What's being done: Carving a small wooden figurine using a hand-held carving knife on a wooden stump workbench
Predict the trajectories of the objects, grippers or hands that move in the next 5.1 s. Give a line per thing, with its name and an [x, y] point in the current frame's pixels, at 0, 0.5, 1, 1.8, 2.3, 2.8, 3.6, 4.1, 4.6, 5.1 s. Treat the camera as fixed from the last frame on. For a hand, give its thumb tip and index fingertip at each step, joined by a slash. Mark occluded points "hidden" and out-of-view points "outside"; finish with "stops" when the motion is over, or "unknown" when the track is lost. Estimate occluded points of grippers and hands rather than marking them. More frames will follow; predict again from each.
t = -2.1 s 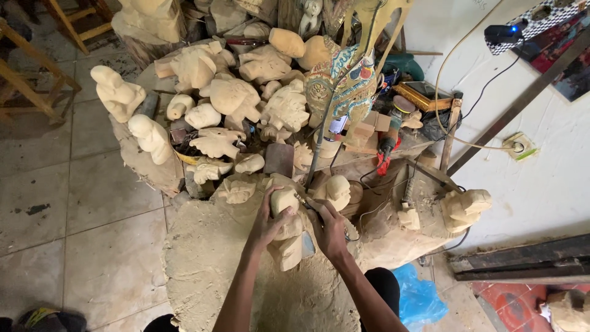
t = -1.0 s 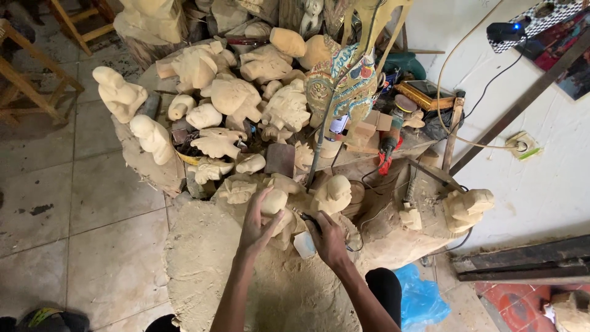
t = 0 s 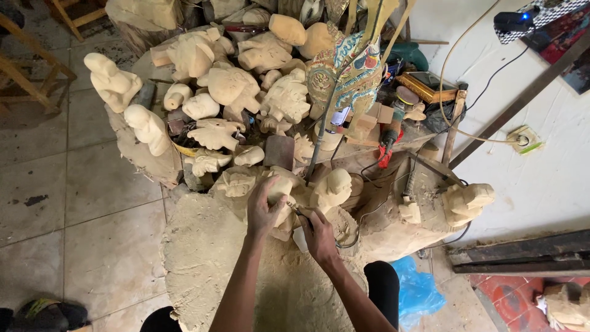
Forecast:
left hand: [285, 195]/[279, 176] [285, 192]/[278, 174] [283, 190]/[277, 173] [275, 184]/[270, 168] [277, 186]/[271, 170] [280, 190]/[275, 174] [281, 189]/[274, 172] [274, 191]/[264, 173] [281, 198]/[271, 177] [282, 203]/[270, 181]

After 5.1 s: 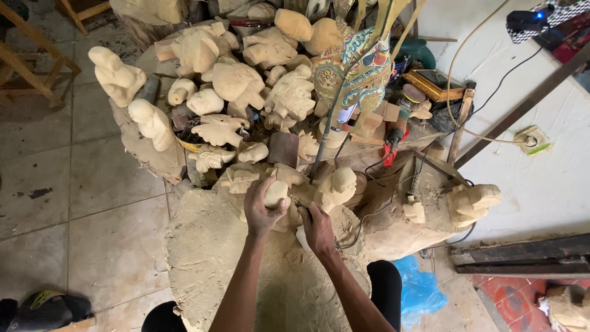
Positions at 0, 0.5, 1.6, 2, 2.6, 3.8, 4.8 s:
pale wooden figurine: [281, 196] [282, 196] [285, 193] [287, 193] [288, 188] [284, 184] [284, 184]
left hand: [286, 200]/[275, 177] [288, 197]/[277, 176] [288, 189]/[285, 171] [290, 193]/[286, 172] [282, 185]/[277, 171] [279, 183]/[271, 171] [279, 183]/[272, 172]
right hand: [298, 208]/[299, 210] [300, 212]/[304, 214] [302, 213]/[301, 209] [302, 211]/[306, 209] [307, 207]/[310, 202] [297, 204]/[297, 201] [298, 205]/[296, 200]

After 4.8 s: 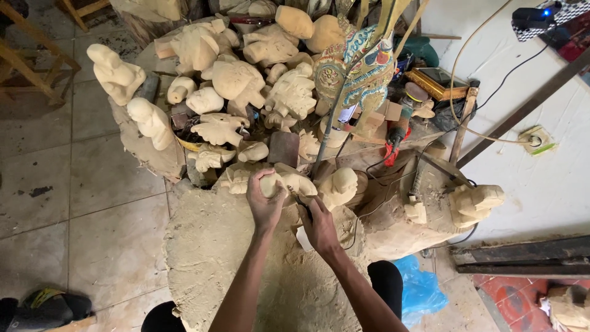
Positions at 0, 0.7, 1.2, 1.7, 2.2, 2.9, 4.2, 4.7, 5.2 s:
black corded rotary carving tool: [303, 205] [303, 205] [300, 204] [301, 202] [311, 201] [308, 205] [316, 197] stops
left hand: [279, 184]/[271, 173] [276, 184]/[269, 173] [276, 186]/[267, 174] [281, 186]/[273, 176] [288, 189]/[280, 178] [289, 191]/[281, 180] [294, 195]/[286, 183] [289, 194]/[282, 181] [286, 193]/[278, 182]
right hand: [298, 206]/[296, 201] [300, 210]/[300, 204] [298, 210]/[297, 208] [300, 209]/[300, 206] [308, 206]/[309, 201] [302, 208]/[303, 202] [307, 205]/[307, 194] stops

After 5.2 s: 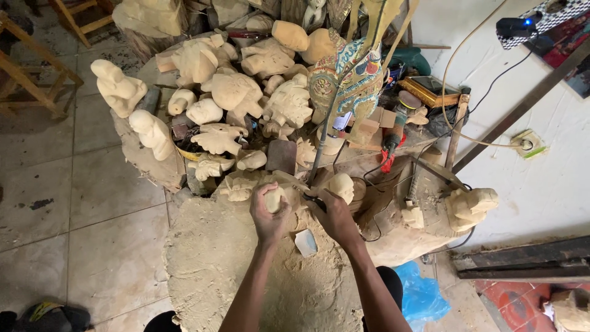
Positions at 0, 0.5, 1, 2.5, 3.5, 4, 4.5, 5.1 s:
pale wooden figurine: [281, 196] [282, 198] [282, 197] [278, 191] [280, 193] [280, 203] [281, 210] [278, 209]
black corded rotary carving tool: [314, 200] [312, 197] [317, 200] [303, 210] [315, 196] [313, 207] [307, 213] [298, 217]
left hand: [284, 199]/[275, 188] [289, 202]/[282, 190] [284, 200]/[277, 189] [273, 196]/[265, 186] [280, 200]/[273, 187] [266, 194]/[268, 174] [279, 182]/[277, 178] [279, 181]/[278, 177]
right hand: [305, 208]/[306, 199] [305, 202]/[305, 196] [308, 206]/[309, 197] [292, 212]/[292, 205] [307, 200]/[307, 191] [304, 209]/[303, 200] [299, 215]/[304, 218] [292, 218]/[291, 217]

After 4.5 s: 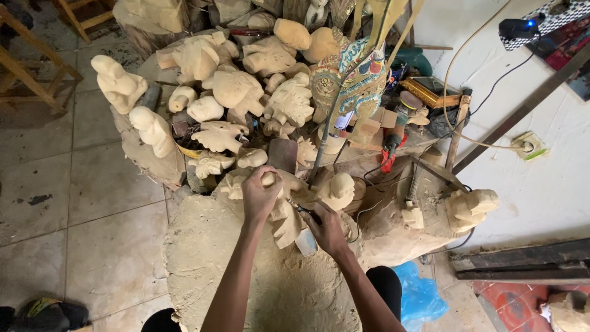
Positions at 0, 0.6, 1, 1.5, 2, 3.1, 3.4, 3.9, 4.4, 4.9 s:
black corded rotary carving tool: [308, 212] [299, 216] [299, 215] [305, 204] [302, 213] [300, 223] [299, 221] [300, 218] stops
right hand: [299, 214]/[305, 217] [292, 217]/[292, 216] [292, 214]/[291, 213] [298, 203]/[301, 204] [297, 213]/[298, 214] [297, 224]/[294, 218] [298, 224]/[295, 217] stops

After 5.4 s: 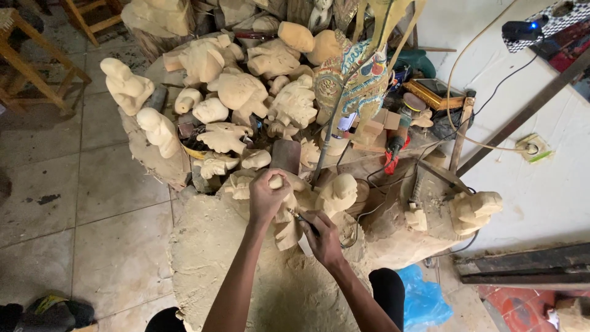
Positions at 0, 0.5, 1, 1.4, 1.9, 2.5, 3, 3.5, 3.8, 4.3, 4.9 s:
pale wooden figurine: [285, 211] [285, 210] [285, 209] [286, 206] [285, 206] [292, 193] [294, 193] [294, 193] [297, 192] [295, 194] [289, 193]
black corded rotary carving tool: [305, 222] [305, 222] [307, 222] [308, 219] [307, 221] [319, 215] [306, 211] [304, 210] [308, 211] [325, 207] [319, 197]
left hand: [287, 183]/[287, 179] [284, 182]/[282, 179] [282, 180]/[279, 177] [283, 180]/[281, 177] [283, 177]/[278, 175] [284, 185]/[279, 181] [283, 188]/[285, 184] [283, 188]/[284, 185] [287, 186]/[287, 184] [284, 190]/[281, 184] [275, 188]/[273, 181]
right hand: [302, 223]/[300, 218] [303, 224]/[301, 220] [304, 221]/[303, 217] [304, 218]/[303, 215] [303, 221]/[301, 216] [314, 217]/[317, 212] [302, 212]/[302, 207] [301, 213]/[301, 206] [304, 213]/[304, 207] [321, 211]/[317, 204] [319, 212]/[323, 195]

